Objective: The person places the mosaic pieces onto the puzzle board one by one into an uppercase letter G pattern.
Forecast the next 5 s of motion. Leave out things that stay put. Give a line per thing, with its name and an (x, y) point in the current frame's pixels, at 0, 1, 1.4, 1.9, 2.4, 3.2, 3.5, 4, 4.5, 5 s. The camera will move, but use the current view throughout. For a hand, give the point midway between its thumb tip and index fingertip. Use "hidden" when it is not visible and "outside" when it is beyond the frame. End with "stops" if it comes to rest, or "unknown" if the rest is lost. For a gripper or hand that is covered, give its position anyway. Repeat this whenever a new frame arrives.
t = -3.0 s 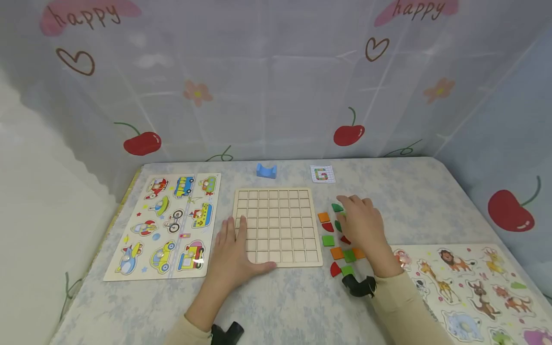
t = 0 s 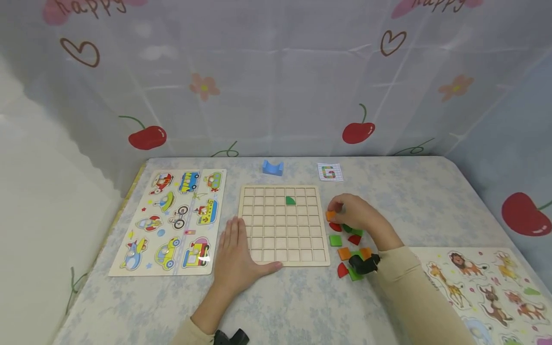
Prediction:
orange square tile: (331, 216) (285, 199) (280, 199) stops
light green square tile: (350, 218) (350, 218) (350, 218) (350, 218) (350, 218) (341, 209) (308, 202) (272, 199) stops
right hand: (333, 216) (287, 199) (281, 199) (294, 203) (346, 209) (343, 211) (310, 204) (272, 199) (269, 199) (285, 205)

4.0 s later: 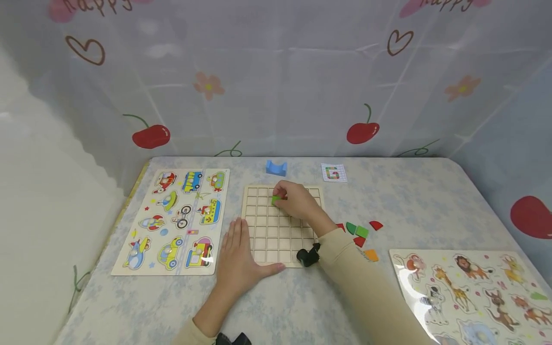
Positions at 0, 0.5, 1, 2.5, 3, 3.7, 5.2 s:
dark green quarter-circle tile: (351, 227) (351, 227) (351, 227) (350, 223) (342, 210) (269, 198) (263, 201)
right hand: (276, 200) (272, 199) (289, 205) (351, 225) (341, 212) (269, 199) (265, 201)

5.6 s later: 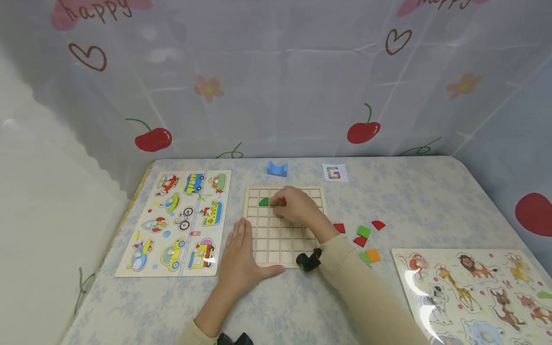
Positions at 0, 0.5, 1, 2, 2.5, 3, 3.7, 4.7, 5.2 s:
light green square tile: (364, 231) (364, 231) (363, 230) (322, 212) (273, 207) (262, 210) stops
right hand: (275, 208) (331, 218) (364, 232) (325, 212) (275, 207) (264, 210) (291, 212) (354, 257) (352, 250)

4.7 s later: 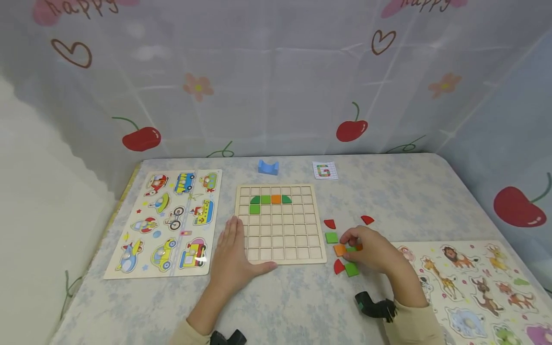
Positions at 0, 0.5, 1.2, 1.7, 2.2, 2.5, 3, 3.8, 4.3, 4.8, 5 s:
orange square tile: (340, 249) (338, 245) (277, 218) (262, 214) (253, 218) stops
light green square tile: (332, 238) (332, 238) (332, 238) (332, 238) (332, 238) (332, 238) (332, 238) (331, 237) (332, 238) (332, 232) (313, 225)
right hand: (345, 251) (342, 245) (281, 219) (264, 213) (257, 219) (258, 219) (257, 221) (330, 238) (334, 241) (332, 233) (314, 226)

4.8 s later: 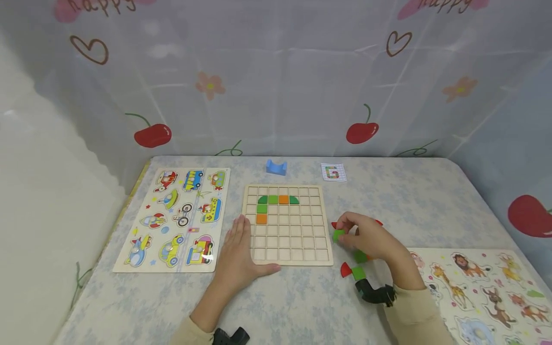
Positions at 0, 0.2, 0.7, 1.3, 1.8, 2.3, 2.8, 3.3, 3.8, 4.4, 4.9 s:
light green square tile: (339, 235) (320, 227) (268, 227) (261, 228) stops
red quarter-circle tile: (335, 224) (335, 224) (335, 224) (335, 224) (335, 224) (337, 226) (331, 221) (275, 234) (262, 236) stops
right hand: (339, 236) (322, 228) (270, 226) (263, 229) (278, 231) (338, 226) (330, 225) (276, 238) (261, 242) (262, 245) (282, 238)

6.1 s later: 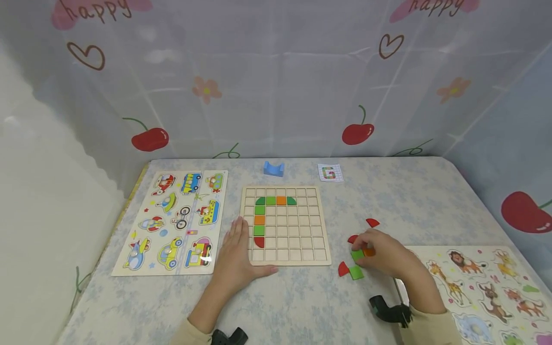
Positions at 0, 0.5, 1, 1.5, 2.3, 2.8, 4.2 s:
light green square tile: (357, 254) (339, 240) (283, 236) (273, 237) (270, 243) stops
orange square tile: (368, 252) (368, 252) (368, 252) (368, 252) (368, 252) hidden (311, 238)
right hand: (357, 257) (339, 241) (283, 238) (272, 239) (278, 246) (335, 246) (311, 238)

